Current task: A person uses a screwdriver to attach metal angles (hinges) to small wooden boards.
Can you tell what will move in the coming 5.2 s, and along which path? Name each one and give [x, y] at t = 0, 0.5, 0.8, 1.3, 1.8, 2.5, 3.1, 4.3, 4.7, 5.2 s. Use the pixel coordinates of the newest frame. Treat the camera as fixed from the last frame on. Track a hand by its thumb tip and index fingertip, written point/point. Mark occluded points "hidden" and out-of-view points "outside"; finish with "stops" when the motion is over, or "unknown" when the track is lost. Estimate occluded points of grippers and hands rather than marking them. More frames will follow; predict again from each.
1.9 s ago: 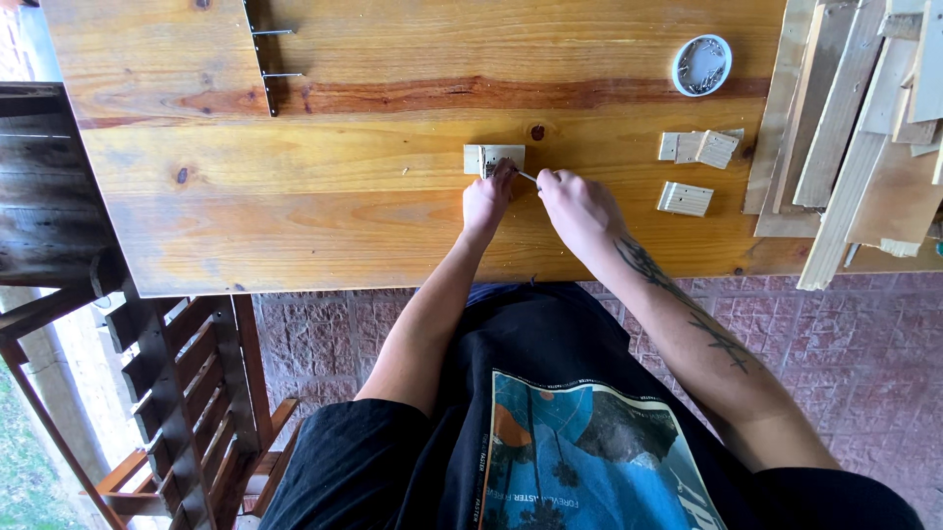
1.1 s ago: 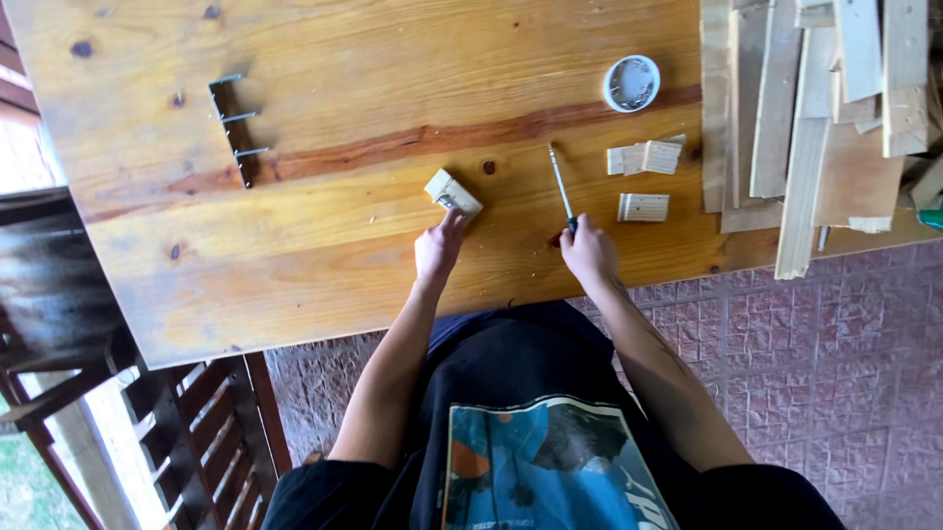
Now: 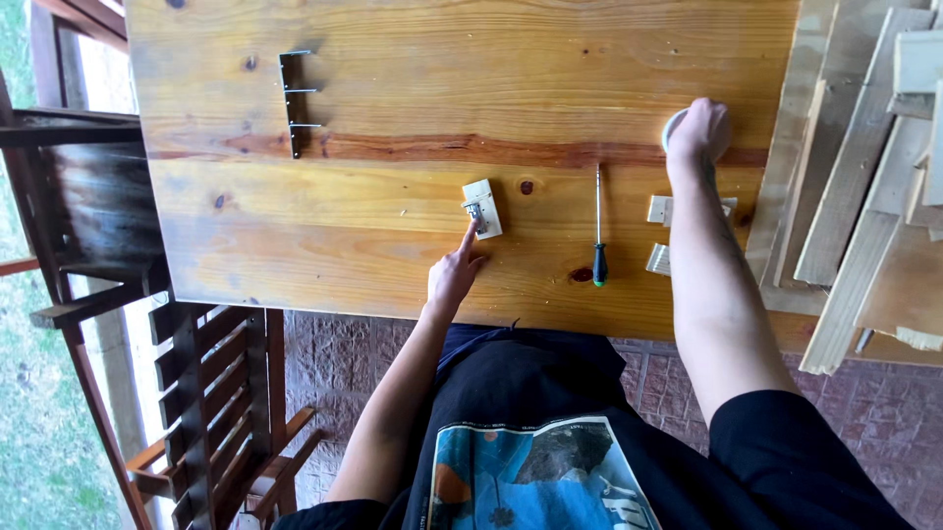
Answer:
screwdriver with black and green handle: [598, 230] [598, 230] [598, 230] [598, 230] [598, 230] [598, 230] [528, 251] [463, 232] [454, 233] [462, 230]
left hand: [486, 260]/[475, 220] [484, 264]/[480, 228] [482, 260]/[480, 228] [472, 252]/[478, 230] [471, 230]/[468, 221] [472, 223]/[470, 220] stops
right hand: [711, 116]/[699, 118] [558, 194]/[564, 191] [483, 229]/[483, 223] [474, 221]/[478, 217] [475, 219]/[476, 218] [547, 217]/[571, 212] [548, 269]/[549, 258] [476, 235]/[473, 232] [471, 236]/[472, 236] [465, 235]/[474, 240]

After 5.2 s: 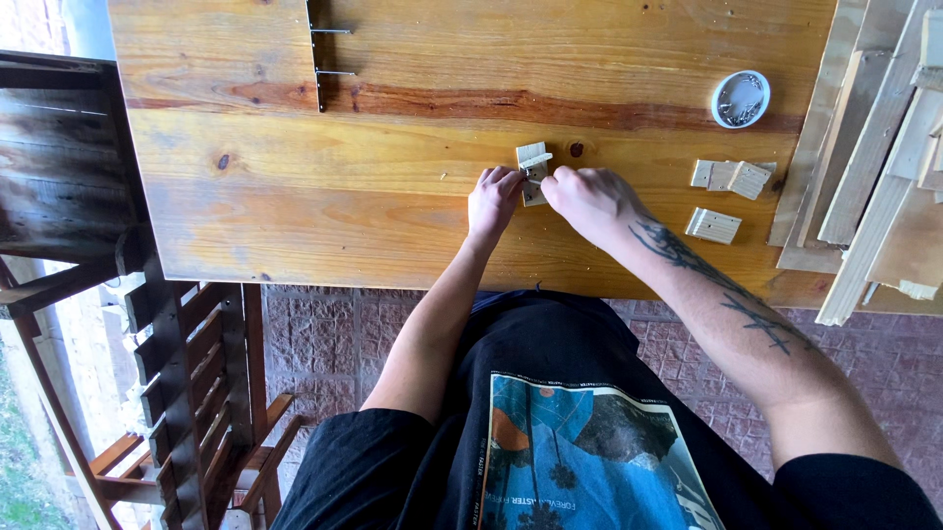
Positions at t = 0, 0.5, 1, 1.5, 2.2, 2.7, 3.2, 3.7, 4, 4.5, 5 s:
right hand: [552, 189]/[560, 195] [562, 192]/[552, 188] [557, 198]/[559, 202] [558, 196]/[558, 196] [559, 196]/[566, 196] [536, 195]/[539, 184] [544, 200]/[549, 187] [536, 199]/[540, 190] [553, 197]/[559, 194] [554, 201]/[552, 199] [559, 203]/[569, 197]

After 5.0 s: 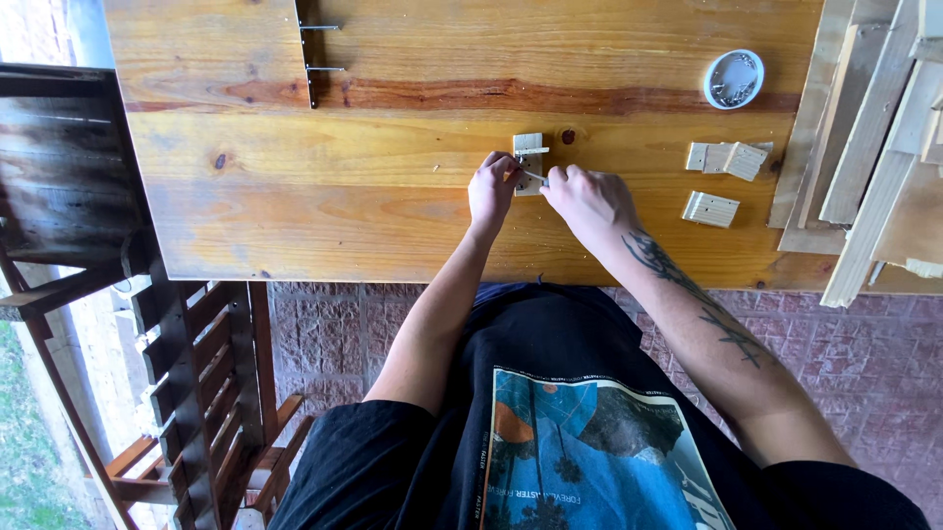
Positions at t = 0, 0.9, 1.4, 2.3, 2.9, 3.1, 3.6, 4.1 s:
screwdriver with black and green handle: [547, 180] [633, 184] [628, 191] stops
T-shaped assembly of small boards and metal angle: [528, 163] [486, 171] [490, 172] [488, 151] [457, 61] [448, 19] [445, 23] [457, 16]
left hand: [522, 172]/[518, 171] [480, 174]/[476, 171] [488, 183]/[472, 163] [487, 152]/[472, 153] [454, 80]/[453, 25] [445, 44]/outside [438, 52]/[416, 8] [501, 140]/[508, 134]
right hand: [551, 189]/[561, 182] [643, 215]/[659, 207] [530, 212]/[538, 175] [508, 158]/[505, 147] [477, 79]/[486, 76] [468, 36]/[473, 31] [462, 40]/[464, 16] [561, 145]/[564, 134]

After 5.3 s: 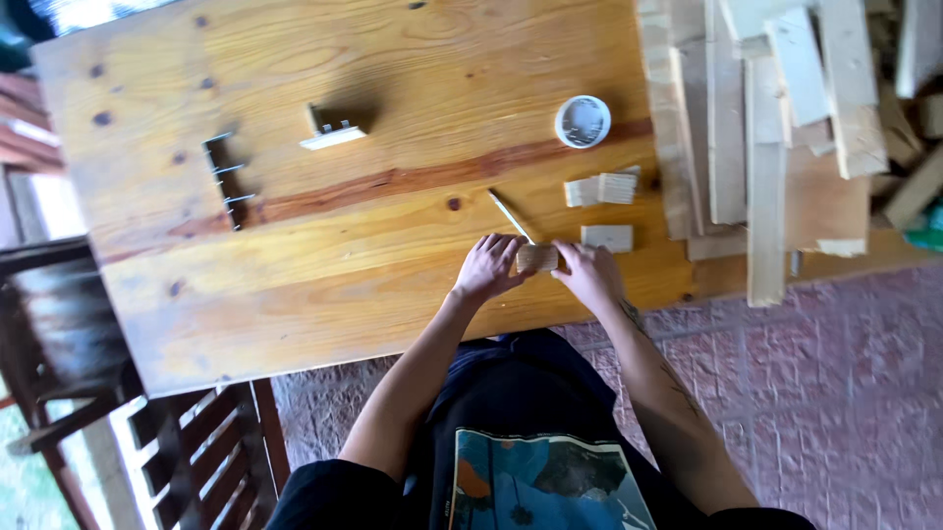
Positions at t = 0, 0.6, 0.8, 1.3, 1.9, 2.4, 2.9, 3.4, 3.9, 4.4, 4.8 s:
small wooden board with drilled holes: [536, 258] [422, 234] [420, 234] [412, 235] stops
metal angle bracket: [231, 208] [231, 208] [231, 208] [231, 208] [231, 208] [231, 208] [231, 208] [307, 232] [407, 245] [404, 227] [406, 233]
left hand: [527, 272]/[527, 239] [414, 251]/[402, 224] [413, 252]/[402, 222] [430, 277]/[422, 256] [407, 259]/[404, 245] [399, 238]/[398, 227] [234, 225]/[203, 221] [284, 254]/[283, 254] [390, 260]/[388, 258] [393, 232]/[384, 225] [404, 251]/[392, 224]
right hand: [554, 269]/[552, 240] [438, 246]/[432, 216] [438, 246]/[432, 216] [570, 128]/[568, 127] [568, 123]/[569, 121] [462, 196]/[467, 196] [301, 224]/[309, 210] [322, 237]/[311, 222] [416, 239]/[410, 236] [419, 223]/[416, 222] [414, 224]/[411, 220]

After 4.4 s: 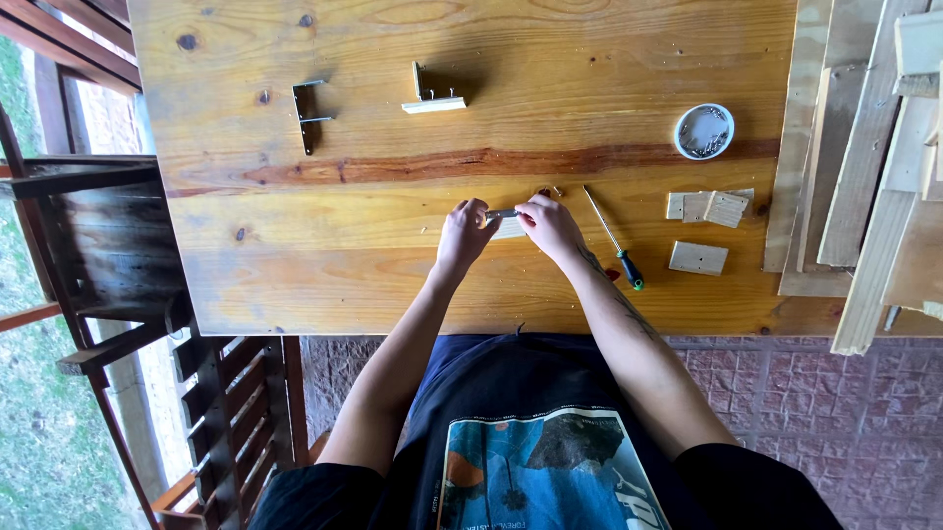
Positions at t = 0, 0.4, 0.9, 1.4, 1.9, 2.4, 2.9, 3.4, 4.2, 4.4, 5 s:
small metal screw: [557, 191] [557, 191] [557, 191] [557, 191] [557, 191] [557, 191] [538, 204] [520, 217] stops
left hand: [497, 220]/[487, 210] [499, 239]/[494, 210] [497, 230]/[496, 214] [499, 226]/[494, 214] [527, 265]/[515, 227] [524, 244]/[514, 215] [506, 244]/[513, 212] [505, 243]/[516, 209] [501, 246]/[514, 224] [513, 240]/[513, 215] [514, 227]/[514, 217]
right hand: [520, 213]/[517, 211] [516, 214]/[514, 209] [520, 218]/[516, 212] [522, 218]/[518, 213] [524, 216]/[519, 213] [557, 197]/[569, 185] [546, 203]/[551, 204] [525, 214]/[522, 210] [519, 222]/[517, 221] stops

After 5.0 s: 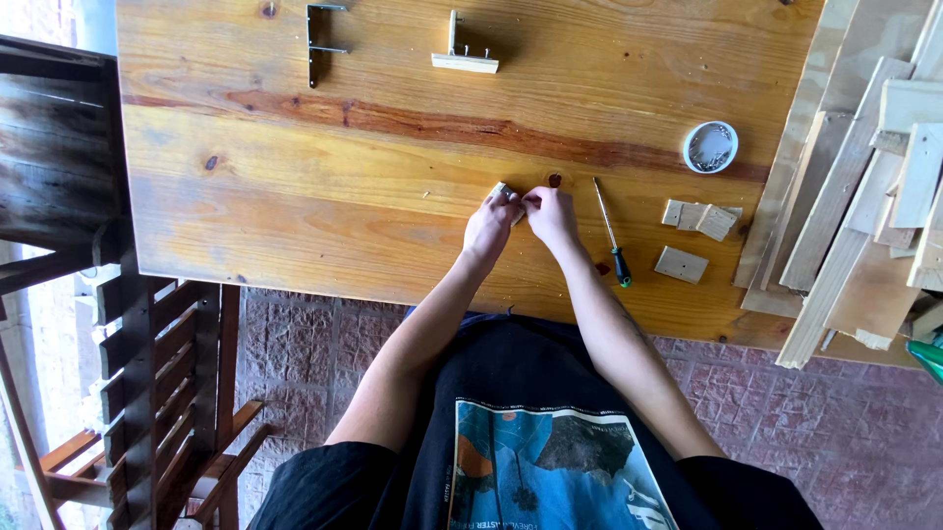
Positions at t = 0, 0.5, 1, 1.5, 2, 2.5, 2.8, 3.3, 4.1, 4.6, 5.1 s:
screwdriver with black and green handle: [611, 236] [611, 236] [613, 239] [580, 237] [576, 240] [573, 236] [574, 235] [572, 235] [555, 221] [550, 223] [555, 216]
right hand: [524, 200]/[522, 199] [524, 201]/[523, 202] [604, 259]/[629, 254] [594, 254]/[598, 240] [587, 255]/[592, 242] [584, 250]/[586, 238] [586, 249]/[589, 237] [585, 248]/[587, 238] [557, 231]/[557, 222] [555, 237]/[551, 231] [554, 218]/[558, 205]

